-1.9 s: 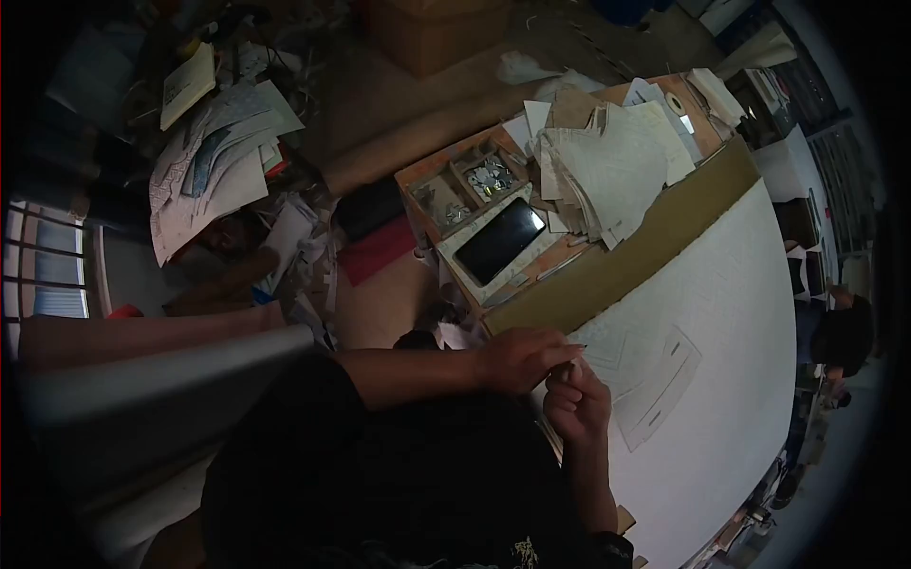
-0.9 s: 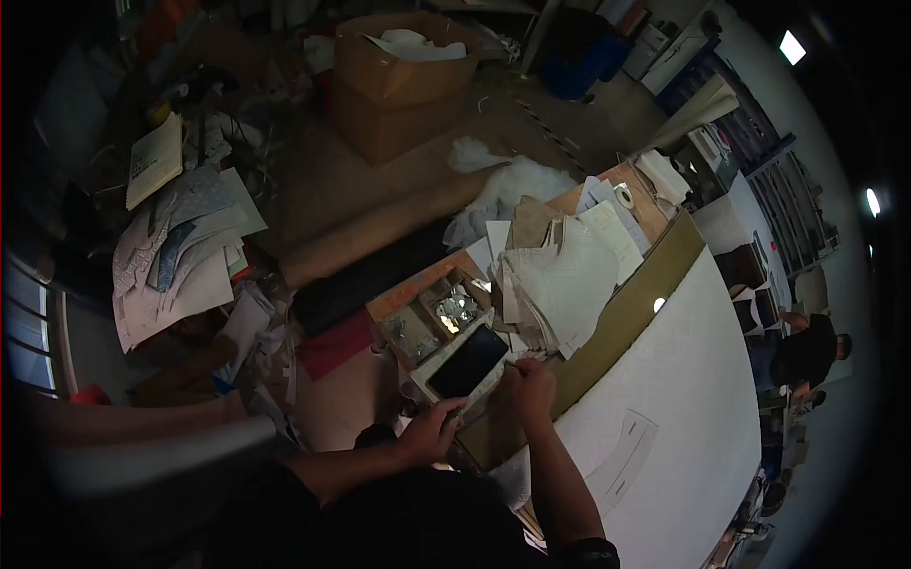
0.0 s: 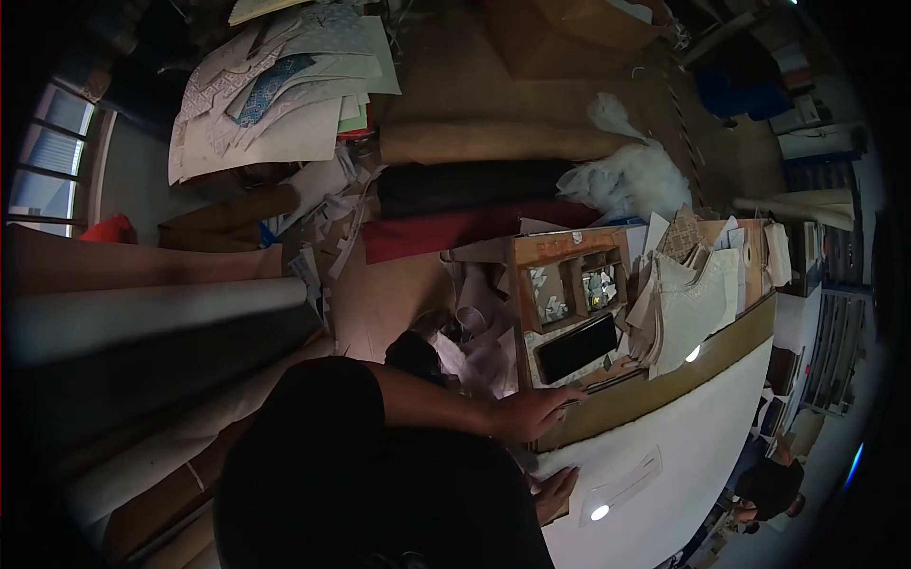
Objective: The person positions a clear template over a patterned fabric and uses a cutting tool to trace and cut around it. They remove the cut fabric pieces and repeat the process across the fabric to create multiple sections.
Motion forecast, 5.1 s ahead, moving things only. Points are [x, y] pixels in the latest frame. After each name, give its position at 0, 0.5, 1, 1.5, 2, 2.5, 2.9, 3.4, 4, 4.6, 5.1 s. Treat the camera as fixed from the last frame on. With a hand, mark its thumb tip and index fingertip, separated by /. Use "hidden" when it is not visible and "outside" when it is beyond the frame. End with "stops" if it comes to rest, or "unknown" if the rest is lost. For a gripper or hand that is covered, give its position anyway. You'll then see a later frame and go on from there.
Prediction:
metal cutting knife with gray handle: [594, 384] [551, 471] [532, 511] [553, 530] [573, 549] [595, 538] [598, 529] [599, 529] [600, 523] stops
clear plastic template: [616, 482] [616, 482] [616, 482] [616, 482] [616, 482] [616, 482] [616, 482] [622, 485] [624, 475] stops
white patterned fabric sheet: [676, 467] [676, 467] [676, 467] [676, 467] [659, 492] [662, 491] [667, 477] [654, 509] stops
left hand: [561, 416]/[581, 395] [549, 483]/[560, 468] [531, 521]/[527, 512] [541, 520]/[537, 511] [555, 490]/[582, 473] [561, 485]/[588, 455] [561, 482]/[593, 454] [589, 474]/[610, 464] [621, 474]/[646, 462] [628, 476]/[657, 462] [626, 474]/[656, 460]
right hand: [529, 475]/[572, 468] [530, 482]/[553, 472] [488, 532]/[511, 531] [527, 525]/[539, 527] [564, 550]/[573, 544] [591, 536]/[598, 529] [592, 520]/[602, 518] [589, 516]/[603, 519] [581, 511]/[600, 514] stops

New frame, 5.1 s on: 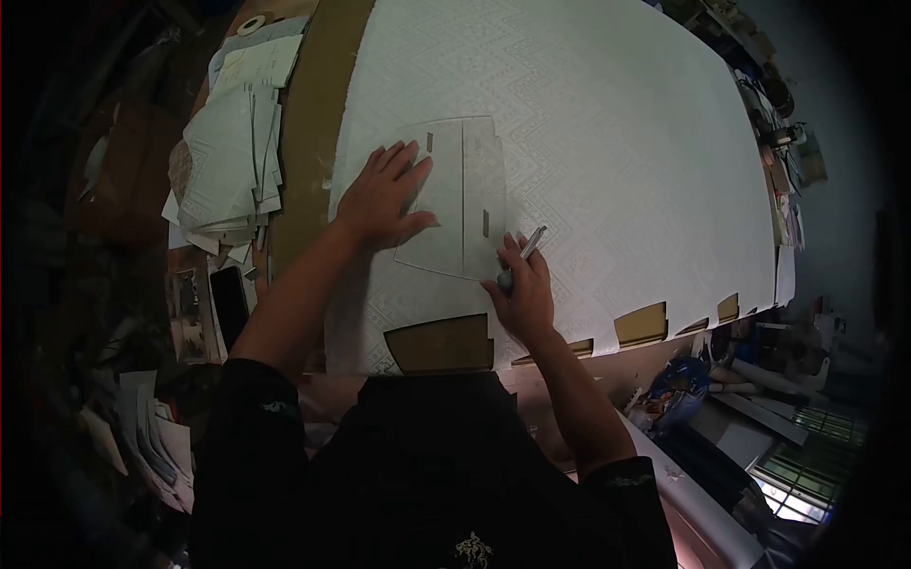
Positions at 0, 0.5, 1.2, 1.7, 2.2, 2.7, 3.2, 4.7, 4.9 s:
metal cutting knife with gray handle: [525, 253] [526, 253] [519, 257] [519, 256] [516, 259] [522, 256] [518, 257] [511, 265] [509, 266]
right hand: [487, 286]/[502, 254] [488, 286]/[505, 255] [482, 285]/[497, 258] [479, 286]/[497, 257] [479, 286]/[495, 259] [479, 285]/[497, 257] [476, 285]/[493, 256] [475, 290]/[486, 262] [475, 289]/[485, 263]

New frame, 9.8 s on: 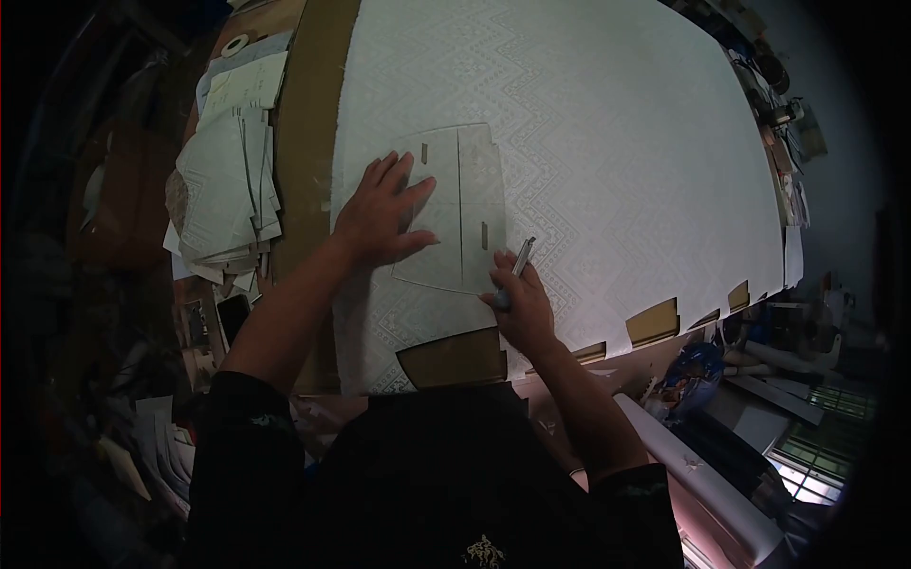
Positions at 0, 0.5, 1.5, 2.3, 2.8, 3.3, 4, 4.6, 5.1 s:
metal cutting knife with gray handle: hidden hidden [518, 267] [514, 268] [512, 269] [544, 308] [523, 300] [524, 313] [524, 324]
left hand: [429, 239]/[430, 182] [428, 239]/[429, 182] [443, 226]/[442, 183] [451, 267]/[470, 181] [446, 267]/[471, 182] [444, 273]/[470, 182] unknown

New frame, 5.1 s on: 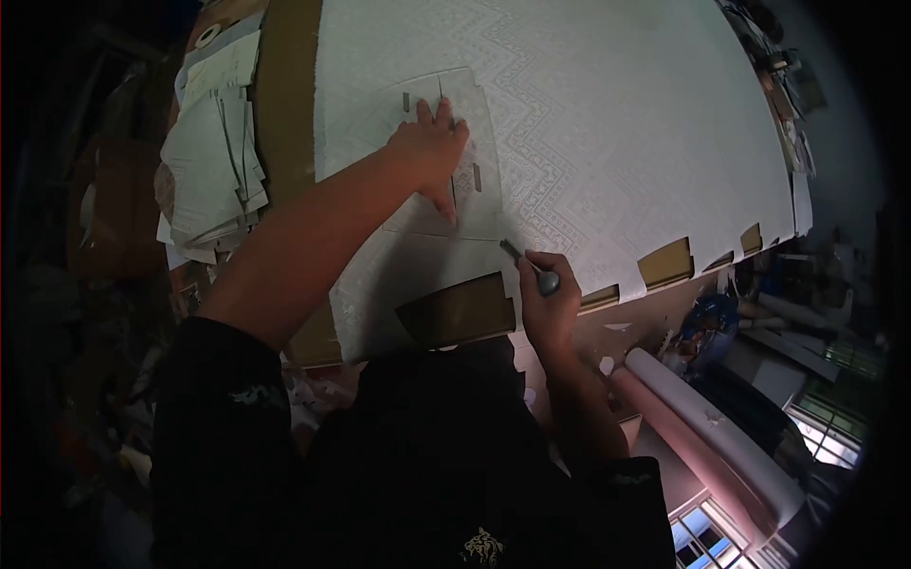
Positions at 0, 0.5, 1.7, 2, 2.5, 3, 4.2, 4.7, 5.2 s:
metal cutting knife with gray handle: [528, 266] [515, 254] [540, 215] [539, 206] [535, 206] [546, 211] [527, 215] [524, 192] [508, 115]
right hand: [522, 262]/[529, 255] [509, 250]/[519, 248] [537, 216]/[542, 205] [538, 216]/[532, 204] [539, 216]/[530, 207] [534, 227]/[533, 214] [520, 209]/[526, 208] [514, 191]/[525, 188] [498, 117]/[509, 112]

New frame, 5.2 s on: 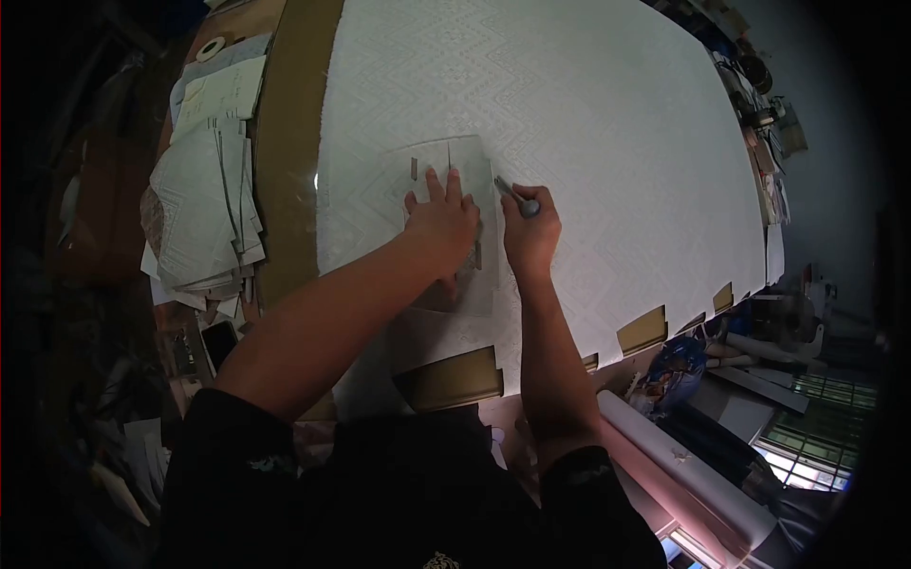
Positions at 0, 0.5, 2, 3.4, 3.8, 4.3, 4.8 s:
metal cutting knife with gray handle: [515, 196] [514, 175] [504, 154] [402, 133] [396, 127] [364, 130] [391, 200]
left hand: [445, 293]/[462, 196] [446, 292]/[459, 197] [445, 292]/[465, 201] [467, 231]/[459, 196] [466, 230]/[459, 195] [464, 242]/[464, 208] [454, 275]/[461, 202]
right hand: [506, 197]/[516, 192] [504, 178]/[508, 173] [497, 153]/[504, 151] [404, 144]/[398, 136] [400, 139]/[393, 132] [380, 132]/[368, 134] [406, 203]/[393, 204]

